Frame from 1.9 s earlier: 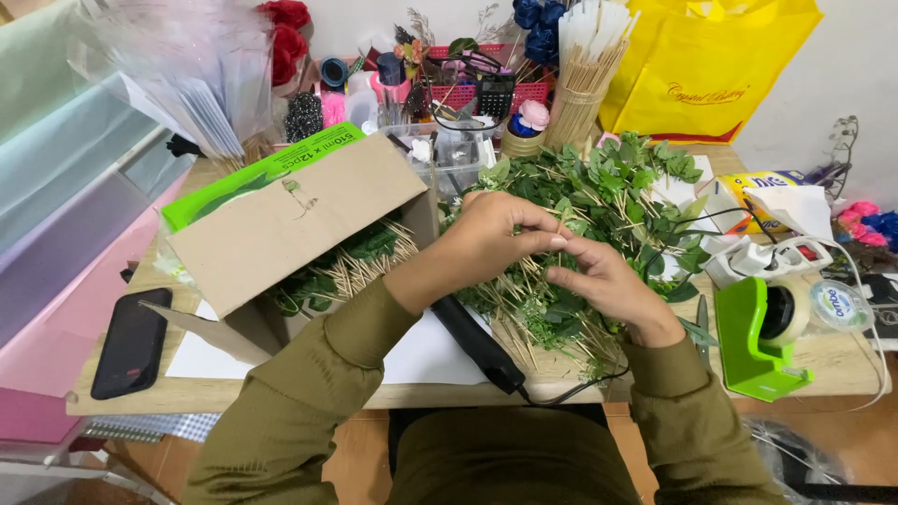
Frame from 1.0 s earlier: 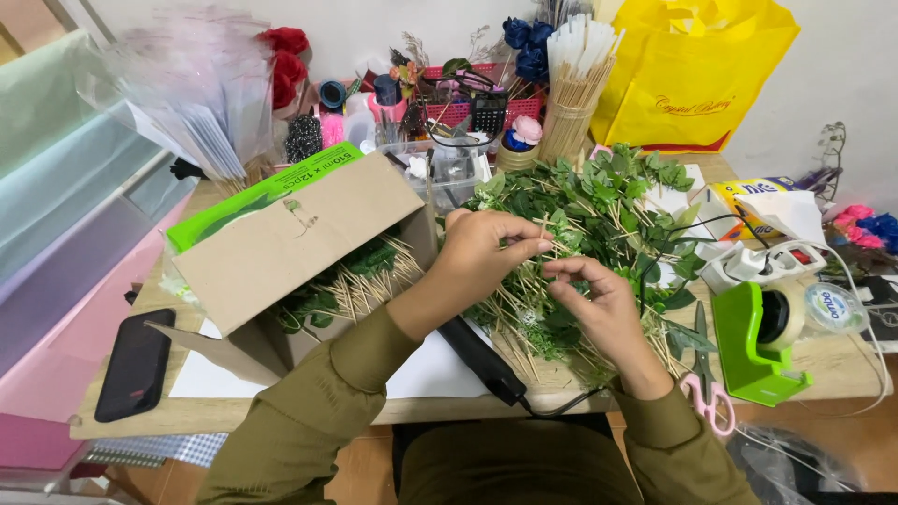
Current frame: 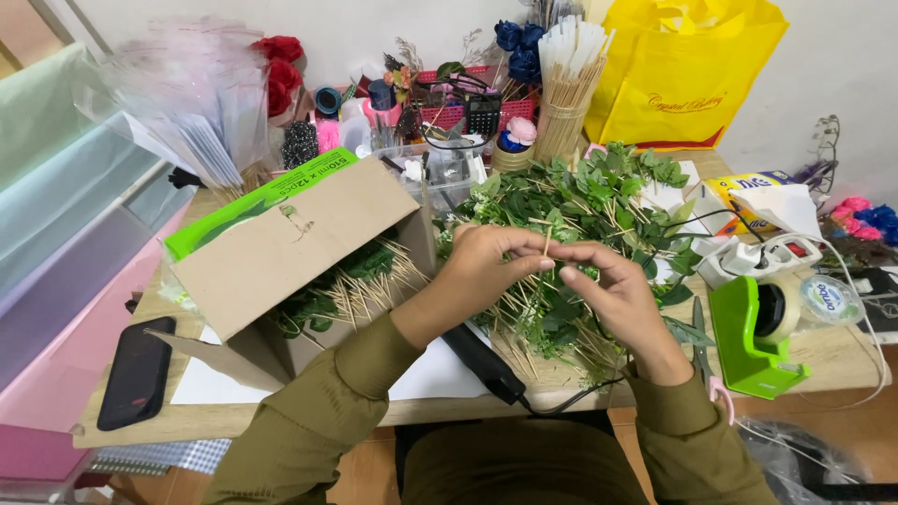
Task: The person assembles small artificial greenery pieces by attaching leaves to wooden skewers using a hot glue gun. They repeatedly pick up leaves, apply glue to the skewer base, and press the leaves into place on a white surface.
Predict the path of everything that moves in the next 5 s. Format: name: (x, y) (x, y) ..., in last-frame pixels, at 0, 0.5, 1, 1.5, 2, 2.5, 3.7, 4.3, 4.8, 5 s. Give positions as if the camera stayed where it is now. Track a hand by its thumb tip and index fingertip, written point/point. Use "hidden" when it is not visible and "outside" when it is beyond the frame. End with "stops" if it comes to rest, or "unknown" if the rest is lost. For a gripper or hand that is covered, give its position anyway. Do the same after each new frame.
white-flowered greenery sprig on a skewer: (550, 236) (549, 239) (553, 248) (549, 252) (545, 262) (544, 262) (537, 267) (534, 277) (553, 238) (550, 249)
left hand: (556, 263)/(554, 257) (549, 271)/(537, 229) (544, 288)/(547, 278) (541, 292)/(550, 276) (538, 296)/(551, 287) (531, 295)/(537, 271) (535, 316)/(536, 290) (537, 321)/(535, 293) (522, 333)/(523, 328) (557, 320)/(554, 299)
right hand: (556, 275)/(548, 255) (554, 241)/(555, 244) (550, 236)/(551, 240) (546, 240)/(545, 246) (544, 249)/(542, 255) (544, 252)/(544, 259) (536, 270)/(534, 277) (536, 276)/(533, 282) (567, 245)/(567, 234) (573, 251)/(575, 241)

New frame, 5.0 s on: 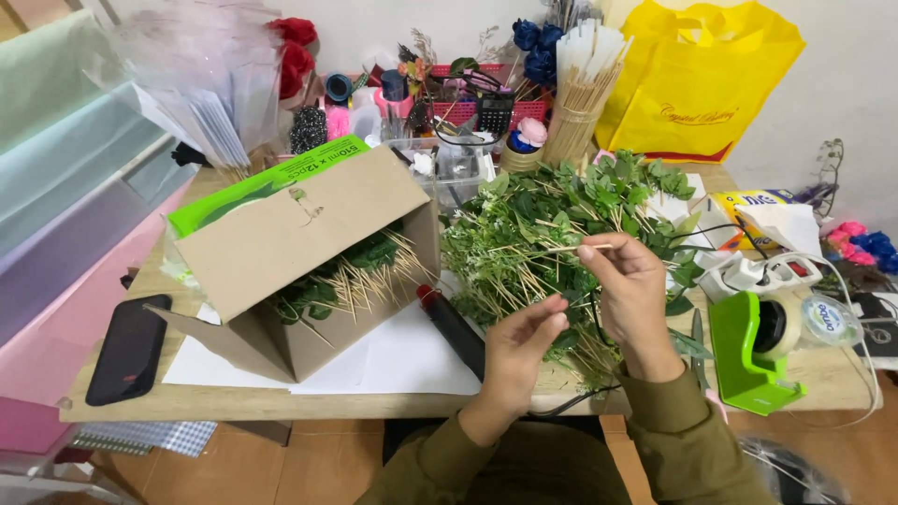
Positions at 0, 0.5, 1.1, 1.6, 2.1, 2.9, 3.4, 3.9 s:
white-flowered greenery sprig on a skewer: (558, 248) (551, 251) (545, 262) (552, 257) (558, 257) (567, 270) (558, 277) (547, 272)
left hand: (561, 319)/(559, 299) (555, 261)/(551, 246) (551, 271)/(545, 256) (544, 284)/(550, 278) (544, 294)/(546, 287) (534, 299)/(537, 296) (532, 300)/(528, 290) (520, 300)/(518, 293)
right hand: (582, 251)/(585, 242) (565, 274)/(560, 274) (537, 288)/(530, 280) (557, 254)/(547, 252) (560, 262)/(560, 250) (553, 280)/(562, 278) (554, 286)/(558, 278) (581, 277)/(598, 252)

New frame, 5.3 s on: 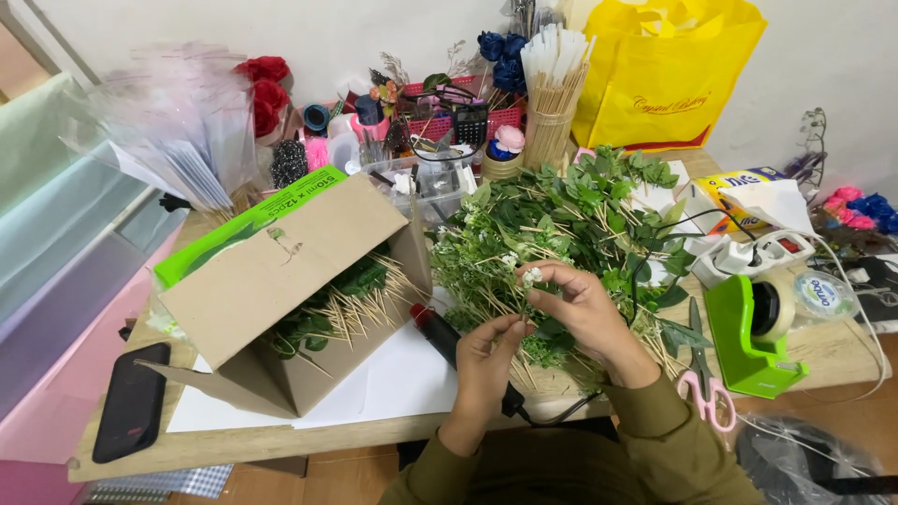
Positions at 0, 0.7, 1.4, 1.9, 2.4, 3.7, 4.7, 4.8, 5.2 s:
white-flowered greenery sprig on a skewer: (529, 288) (526, 288) (469, 308) (356, 310) (339, 323) hidden hidden hidden hidden
left hand: (522, 326)/(526, 316) (524, 333)/(531, 337) (480, 347)/(489, 351) (380, 340)/(384, 334) (355, 346)/(353, 340) (409, 339)/(352, 332) (425, 332)/(407, 316) stops
right hand: (526, 294)/(515, 282) (533, 297)/(532, 288) (546, 312)/(537, 282) (549, 327)/(537, 308) (556, 322)/(546, 305) (592, 337)/(585, 328) (618, 198)/(620, 200) (614, 184)/(614, 186) (573, 181)/(573, 167)

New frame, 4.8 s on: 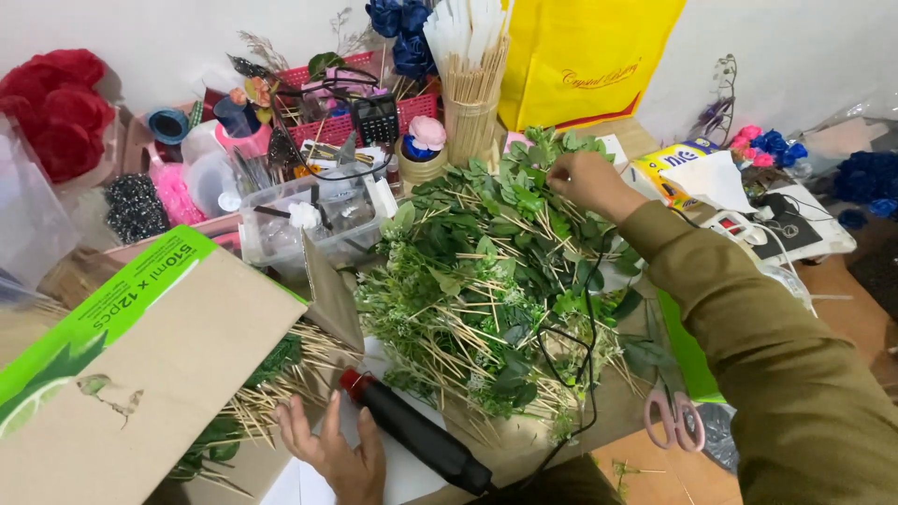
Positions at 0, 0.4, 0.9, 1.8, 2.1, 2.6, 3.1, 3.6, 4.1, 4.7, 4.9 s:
three-leaf sprig on a skewer: hidden (519, 174) (533, 138) (419, 413) (403, 427) (374, 457) (390, 460) (399, 466) (403, 472) stops
black heat gun with red nozzle: (417, 431) (417, 431) (417, 431) (417, 431) (401, 428) (507, 407) (537, 402) (457, 444) (414, 461) (397, 474) (411, 475)
left hand: (359, 411)/(337, 395) (360, 415)/(342, 395) (374, 411)/(352, 391) (434, 472)/(425, 451) (403, 489)/(403, 463) outside/(343, 490) outside/(356, 474) (341, 491)/(367, 477) stops
right hand: (549, 181)/(548, 182) (505, 185)/(502, 165) (549, 111)/(550, 114) (455, 501)/(442, 454) (438, 484)/(420, 433) (571, 474)/(536, 393) (614, 451)/(560, 381) (502, 451)/(452, 427) (446, 468)/(408, 449) (431, 474)/(385, 461) (448, 472)/(402, 458)

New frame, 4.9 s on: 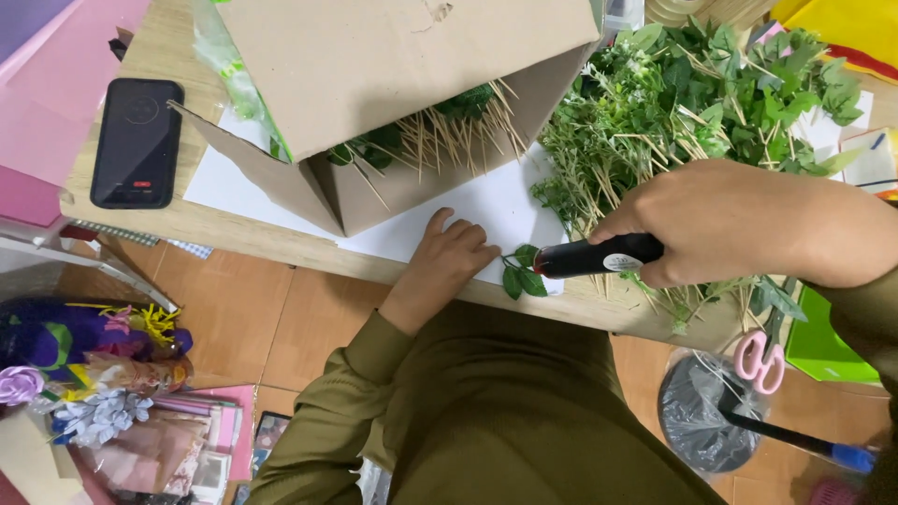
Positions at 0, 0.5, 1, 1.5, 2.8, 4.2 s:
three-leaf sprig on a skewer: (521, 271) (517, 248) (517, 248) (515, 255) stops
black heat gun with red nozzle: (600, 255) (588, 231) (600, 245) (582, 256) (566, 231) (598, 211)
left hand: (465, 250)/(489, 255) (461, 241)/(486, 239) (456, 250)/(485, 243) (466, 258)/(490, 248) (462, 272)/(488, 257) (454, 274)/(488, 259)
right hand: (656, 265)/(590, 241) (636, 250)/(582, 217) (649, 258)/(594, 236) (636, 267)/(570, 242) (616, 244)/(566, 211) (637, 218)/(595, 189)

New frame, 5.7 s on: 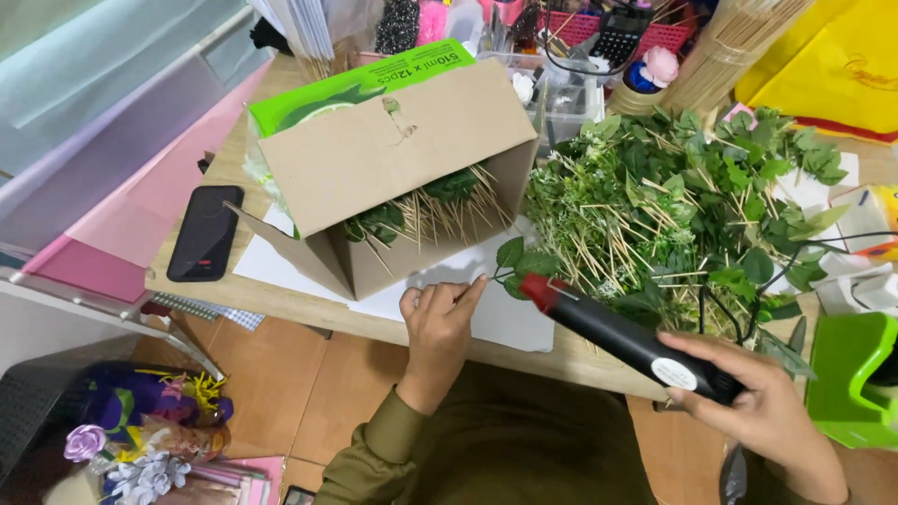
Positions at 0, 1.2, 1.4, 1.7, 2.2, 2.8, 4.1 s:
three-leaf sprig on a skewer: (519, 268) (494, 273) (491, 274) (522, 258) (630, 262) (656, 300) (639, 310)
black heat gun with red nozzle: (629, 341) (604, 351) (566, 347) (548, 323) (541, 287) stops
left hand: (461, 288)/(486, 278) (451, 307)/(463, 290) (458, 305)/(463, 290) (484, 287)/(491, 269) (582, 288)/(585, 270) (643, 345)/(648, 337) (611, 301)/(616, 304)
right hand: (676, 396)/(664, 338) (631, 427)/(636, 353) (580, 416)/(589, 345) (550, 374)/(562, 319) (594, 323)/(599, 307) (630, 329)/(628, 317) (628, 366)/(624, 356)

